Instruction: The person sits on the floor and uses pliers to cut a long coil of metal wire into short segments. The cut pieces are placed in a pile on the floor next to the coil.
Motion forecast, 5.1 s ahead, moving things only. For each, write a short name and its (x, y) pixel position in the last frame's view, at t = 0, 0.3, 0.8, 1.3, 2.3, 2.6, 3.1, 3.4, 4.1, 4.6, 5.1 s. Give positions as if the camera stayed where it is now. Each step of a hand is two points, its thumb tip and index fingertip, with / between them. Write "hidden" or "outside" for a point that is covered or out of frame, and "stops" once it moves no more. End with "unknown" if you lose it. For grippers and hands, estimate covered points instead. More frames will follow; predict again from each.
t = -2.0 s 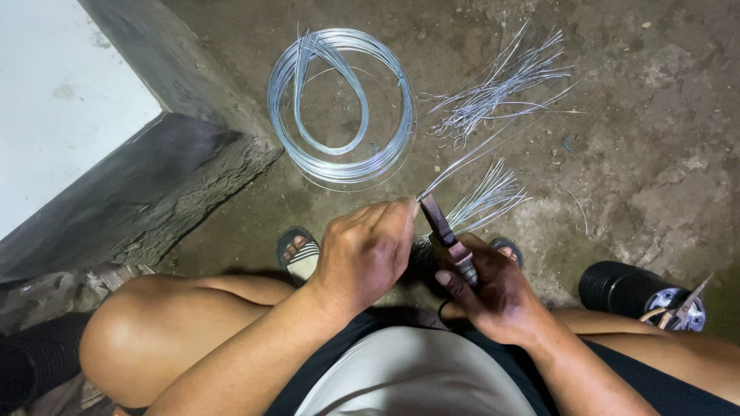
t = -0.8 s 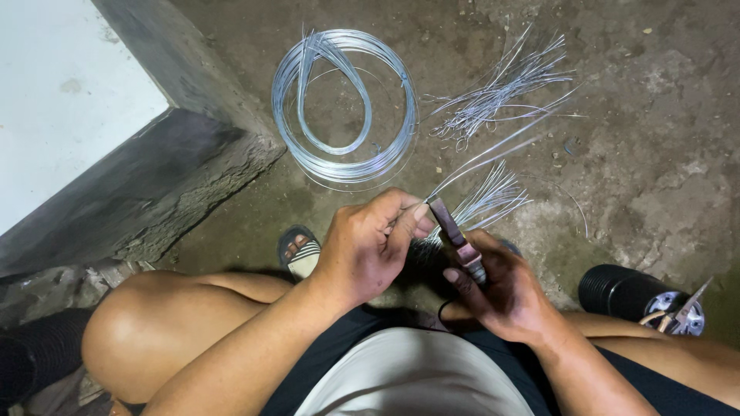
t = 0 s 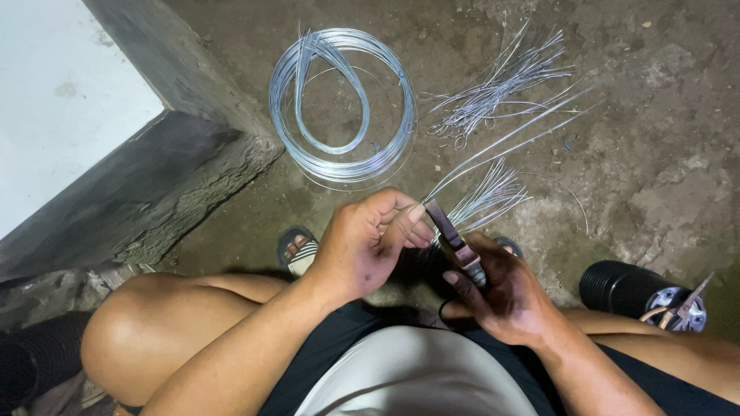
pliers with yellow handle: (460, 248) (460, 241) (472, 214) (471, 225) (462, 266) (443, 280) (446, 287) (481, 287) (432, 369) outside (521, 342)
looped wire piece: (488, 153) (505, 136) (480, 128) (452, 163) (477, 108) hidden hidden hidden hidden hidden hidden
left hand: (417, 215)/(424, 218) (417, 206)/(429, 207) (442, 238)/(454, 229) (439, 239)/(446, 240) (448, 134)/(438, 128) (444, 218)/(439, 213) (439, 248)/(434, 237) (436, 252)/(431, 245) (429, 251)/(427, 244) (424, 243)/(427, 235) (430, 250)/(430, 239)
right hand: (450, 281)/(452, 253) (450, 274)/(449, 241) (458, 246)/(449, 249) (457, 263)/(451, 266) (458, 296)/(457, 277) (449, 309)/(452, 283) (452, 318)/(450, 290) (474, 317)/(508, 289) (451, 415)/(447, 381) outside (509, 347)/(495, 339)

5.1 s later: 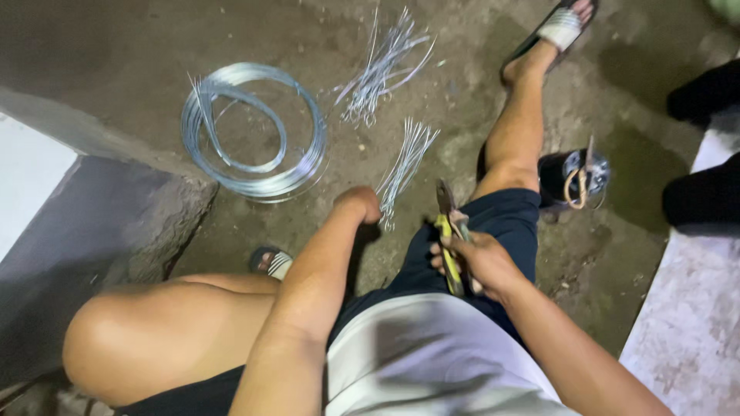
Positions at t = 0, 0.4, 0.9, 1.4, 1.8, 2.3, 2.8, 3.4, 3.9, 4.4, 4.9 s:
pliers with yellow handle: (452, 231) (445, 192) (411, 142) (405, 128) (401, 134) (400, 217) (386, 202) (387, 202) (389, 206) stops
looped wire piece: (399, 176) (401, 155) (401, 92) (372, 144) (396, 107) (360, 111) (379, 119) (380, 120) (382, 128) (392, 131) (406, 113)
left hand: (369, 216)/(367, 210) (372, 184)/(367, 188) (371, 172)/(378, 177) (353, 176)/(352, 163) (358, 173)/(357, 166) (333, 161)/(331, 137) (337, 162)/(338, 136) (335, 170)/(338, 137) (333, 171)/(337, 144) (341, 174)/(338, 168) (348, 167)/(347, 173)
right hand: (445, 237)/(436, 241) (427, 210)/(428, 209) (379, 162)/(402, 179) (371, 151)/(391, 168) (368, 158)/(387, 174) (393, 241)/(394, 237) (379, 225)/(374, 215) (382, 223)/(380, 214) (387, 225)/(388, 217) (391, 228)/(394, 215) (388, 229)/(386, 223)

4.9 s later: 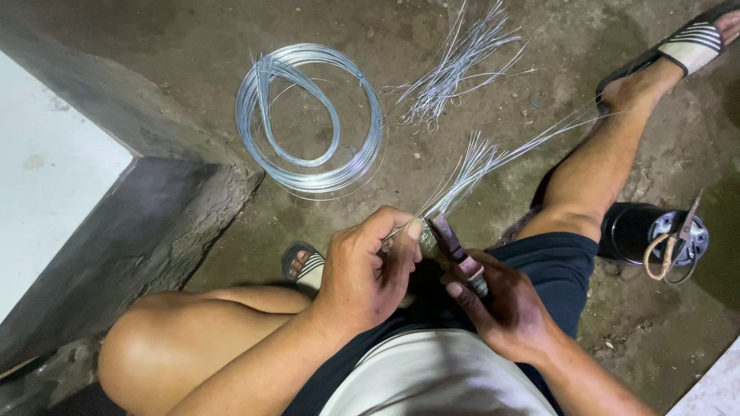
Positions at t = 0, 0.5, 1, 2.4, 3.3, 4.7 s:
pliers with yellow handle: (462, 261) (458, 264) (458, 264) (464, 257) (471, 214) (596, 244)
looped wire piece: (509, 157) (535, 145) (544, 138) (534, 117) (459, 129) (465, 119)
left hand: (420, 231)/(417, 235) (415, 230)/(423, 241) (414, 227)/(426, 241) (418, 238)/(419, 226) (434, 239)/(443, 231) (446, 161)/(439, 164)
right hand: (451, 290)/(448, 276) (446, 288)/(443, 265) (445, 283)/(443, 262) (456, 274)/(453, 258) (448, 249)/(439, 247) (581, 252)/(566, 250)

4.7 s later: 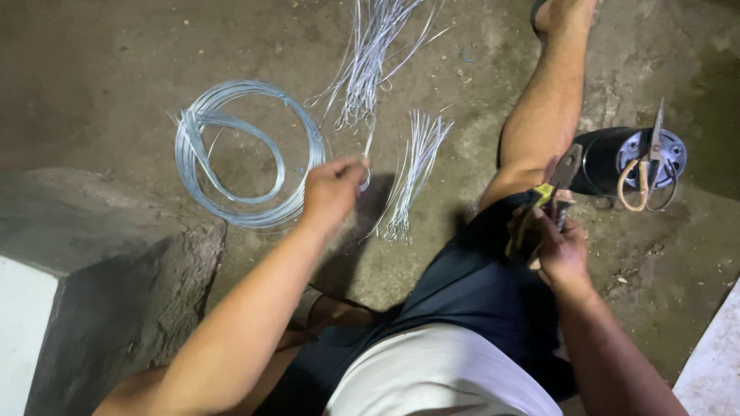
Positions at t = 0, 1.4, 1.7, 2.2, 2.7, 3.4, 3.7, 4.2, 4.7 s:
pliers with yellow handle: (552, 199) (535, 178) (533, 180) (495, 191) (413, 257) (379, 271) (377, 275) (386, 275) (387, 283)
looped wire piece: hidden (378, 202) (365, 183) (357, 153) (300, 227) (362, 175) (384, 168) (405, 190) (369, 141)
left hand: (366, 164)/(365, 167) (350, 236)/(352, 232) (334, 242)/(330, 233) (353, 229)/(359, 223) (297, 265)/(296, 249) (279, 290)/(273, 268) (277, 290)/(274, 279) (284, 293)/(276, 276) (281, 299)/(277, 290)
right hand: (538, 211)/(525, 213) (524, 193)/(510, 197) (516, 195)/(505, 197) (480, 212)/(479, 208) (409, 282)/(407, 278) (379, 298)/(379, 274) (378, 300)/(376, 275) (387, 297)/(388, 280) (391, 299)/(386, 280)

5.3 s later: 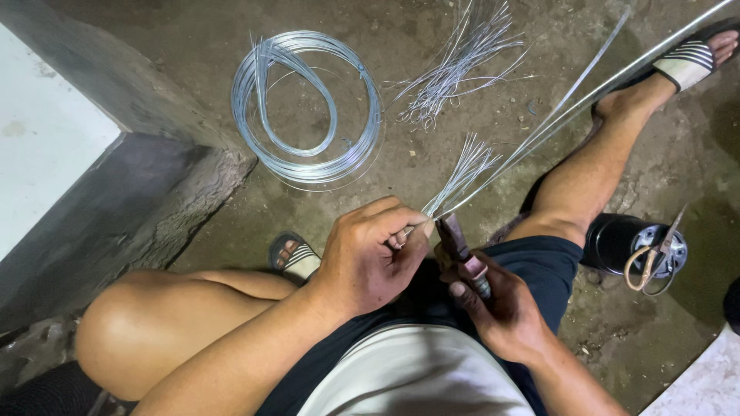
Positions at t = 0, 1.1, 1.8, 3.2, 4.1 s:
pliers with yellow handle: (465, 260) (468, 261) (459, 252) (464, 254) (476, 215)
looped wire piece: (546, 129) (504, 132) (505, 123) (510, 151) (473, 123)
left hand: (426, 235)/(428, 227) (426, 226)/(438, 238) (424, 233)/(423, 214) (430, 226)/(434, 226) (438, 235)/(444, 232)
right hand: (453, 290)/(446, 269) (457, 280)/(458, 261) (456, 273)/(456, 256) (465, 274)/(457, 250) (457, 244)/(447, 254)

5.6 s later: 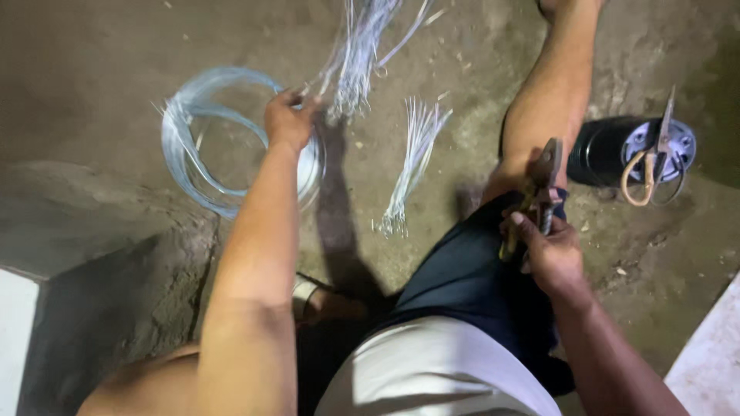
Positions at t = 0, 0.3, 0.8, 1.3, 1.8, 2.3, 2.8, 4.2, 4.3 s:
pliers with yellow handle: (539, 199) (548, 181) (537, 176) (531, 177) (530, 177) (533, 174) (435, 198) (404, 264) (400, 275)
looped wire piece: hidden hidden (422, 172) (415, 177) (395, 211) (285, 184) (424, 149) (319, 185) (325, 183)
left hand: (318, 99)/(304, 98) (383, 201)/(376, 195) (380, 211)/(380, 209) (378, 233)/(368, 224) (341, 275)/(331, 264) (235, 298)/(227, 294) (346, 250)/(355, 248) (279, 283)/(258, 279) (282, 293)/(256, 285)
right hand: (517, 217)/(513, 218) (526, 199)/(517, 196) (518, 195)/(510, 193) (518, 193)/(506, 196) (518, 189)/(510, 191) (512, 192)/(511, 193) (421, 229)/(410, 220) (396, 295)/(388, 290) (399, 308)/(393, 294)

